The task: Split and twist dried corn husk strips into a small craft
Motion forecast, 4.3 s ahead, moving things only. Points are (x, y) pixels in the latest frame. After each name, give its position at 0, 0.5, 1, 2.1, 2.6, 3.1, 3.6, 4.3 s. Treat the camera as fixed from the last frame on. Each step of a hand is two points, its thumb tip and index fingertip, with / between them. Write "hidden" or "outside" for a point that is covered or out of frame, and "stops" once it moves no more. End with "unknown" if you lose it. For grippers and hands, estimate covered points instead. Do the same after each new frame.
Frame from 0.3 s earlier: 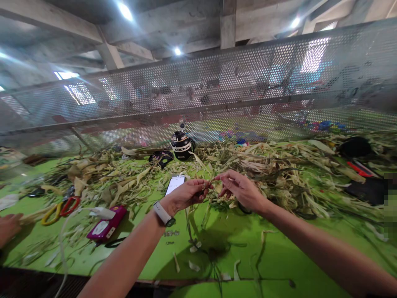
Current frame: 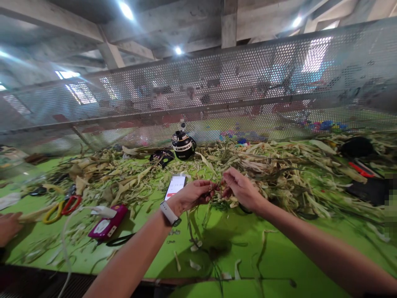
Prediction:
dried corn husk strip craft: (216, 185) (219, 184) (215, 181) (230, 197) (220, 182) (217, 187) (216, 185) (212, 184)
left hand: (217, 186)/(215, 189) (222, 185)/(220, 188) (211, 183)/(211, 187) (232, 209)/(235, 212) (215, 188)/(211, 189) (217, 188)/(214, 188) (216, 183)/(211, 184) (211, 185)/(209, 186)
right hand: (223, 175)/(226, 183) (223, 176)/(226, 184) (227, 185)/(234, 193) (223, 185)/(227, 187) (234, 175)/(233, 176) (220, 189)/(216, 193) (221, 190)/(225, 193) (219, 183)/(224, 184)

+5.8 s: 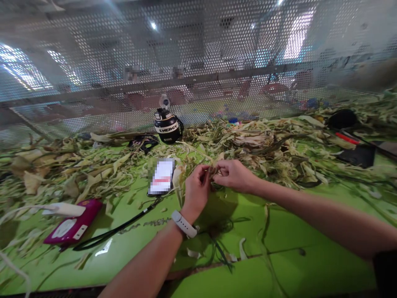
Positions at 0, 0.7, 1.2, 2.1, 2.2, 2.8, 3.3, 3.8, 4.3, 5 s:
dried corn husk strip craft: (212, 171) (213, 167) (213, 167) (209, 166) (212, 165) (213, 164) stops
left hand: (214, 173)/(213, 171) (212, 170)/(212, 172) (211, 171)/(212, 173) (210, 170)/(206, 162) (211, 170)/(210, 164) (214, 172)/(217, 169) (217, 173)/(220, 171) (220, 175)/(222, 170) (223, 178)/(224, 175) (220, 176)/(221, 174)
right hand: (216, 178)/(217, 178) (218, 154)/(221, 175) (215, 161)/(221, 176) (213, 163)/(219, 172) (214, 162)/(221, 172) (224, 166)/(225, 172) (216, 160)/(225, 168) (219, 153)/(222, 162) (217, 155)/(219, 167) (216, 158)/(223, 167)

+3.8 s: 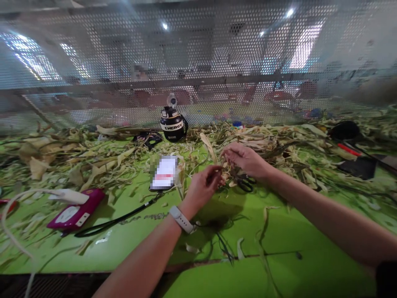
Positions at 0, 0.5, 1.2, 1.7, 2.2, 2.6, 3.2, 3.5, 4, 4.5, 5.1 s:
dried corn husk strip craft: (220, 163) (221, 167) (219, 165) (222, 167) (224, 166) (227, 171) (211, 168) (210, 167) (215, 169) (219, 173) (217, 172)
left hand: (222, 175)/(224, 170) (226, 178)/(226, 176) (222, 176)/(224, 174) (218, 171)/(219, 171) (220, 178)/(225, 176) (231, 189)/(233, 189) (207, 160)/(206, 164) (208, 161)/(209, 165) (214, 163)/(212, 166) (221, 177)/(222, 174) (216, 168)/(214, 169)
right hand: (224, 153)/(225, 162) (222, 154)/(222, 167) (221, 157)/(226, 167) (226, 146)/(228, 155) (226, 150)/(228, 158) (225, 151)/(227, 159) (241, 134)/(242, 140) (214, 167)/(214, 165) (221, 157)/(224, 161) (220, 164)/(220, 167) (221, 174)/(217, 171)

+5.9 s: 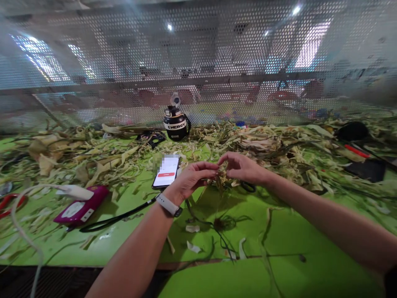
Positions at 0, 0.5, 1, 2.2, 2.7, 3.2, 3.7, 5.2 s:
dried corn husk strip craft: (221, 171) (221, 173) (221, 176) (220, 168) (219, 167) (218, 163) (221, 170) (224, 172)
left hand: (217, 174)/(218, 168) (215, 173)/(216, 168) (214, 176)/(217, 170) (217, 172)/(221, 166) (214, 170)/(218, 165) (211, 167)/(210, 167) (216, 164)/(214, 173) (223, 173)/(223, 173)
right hand: (228, 175)/(219, 166) (222, 178)/(218, 171) (223, 176)/(221, 174) (224, 166)/(222, 160) (222, 166)/(222, 166) (234, 149)/(236, 150) (224, 160)/(228, 163) (228, 165)/(224, 161)

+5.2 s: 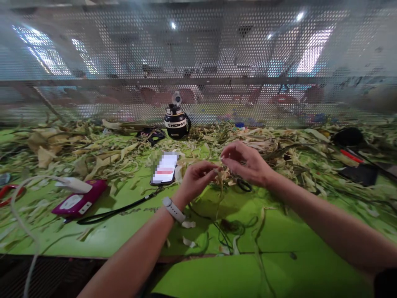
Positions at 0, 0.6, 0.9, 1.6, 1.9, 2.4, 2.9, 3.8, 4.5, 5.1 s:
dried corn husk strip craft: (221, 171) (219, 170) (220, 171) (220, 173) (215, 173) (213, 173) (216, 169) (217, 169) (218, 162) (213, 166)
left hand: (221, 172)/(220, 172) (219, 168)/(215, 164) (216, 167)/(216, 161) (215, 174)/(215, 169) (212, 170)/(211, 165) (210, 168)/(213, 163) (212, 167)/(213, 166) (212, 168)/(213, 166) (208, 162)/(207, 162) (209, 160)/(205, 169)
right hand: (225, 163)/(222, 160) (223, 166)/(219, 167) (226, 172)/(223, 174) (221, 175)/(213, 174) (220, 172)/(216, 172) (217, 175)/(214, 175) (219, 166)/(215, 166) (219, 169)/(215, 168) (232, 155)/(233, 156) (220, 161)/(223, 164)

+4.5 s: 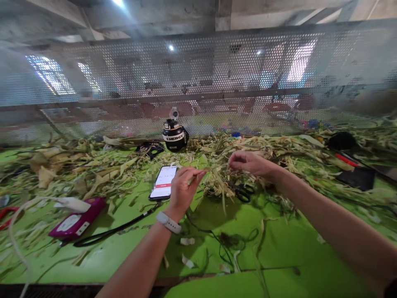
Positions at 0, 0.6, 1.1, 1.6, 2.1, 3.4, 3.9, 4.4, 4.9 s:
dried corn husk strip craft: (215, 174) (209, 178) (212, 180) (215, 181) (204, 171) (201, 171) (203, 171) (212, 175) (212, 175)
black-handled scissors: (243, 192) (243, 192) (243, 192) (243, 192) (243, 192) (246, 190) (258, 177) (244, 196) (237, 187)
left hand: (204, 174)/(204, 175) (205, 172)/(202, 181) (202, 170)/(206, 178) (213, 180)/(216, 187) (198, 167)/(200, 166) (201, 169)/(201, 166) (203, 170)/(203, 168) (208, 174)/(208, 172) (211, 176)/(212, 174)
right hand: (228, 166)/(229, 167) (216, 172)/(220, 176) (219, 166)/(222, 170) (217, 174)/(218, 176) (218, 172)/(226, 178) (251, 192)/(253, 191) (251, 182)/(256, 179) (235, 203)/(241, 197) (237, 195)/(242, 191)

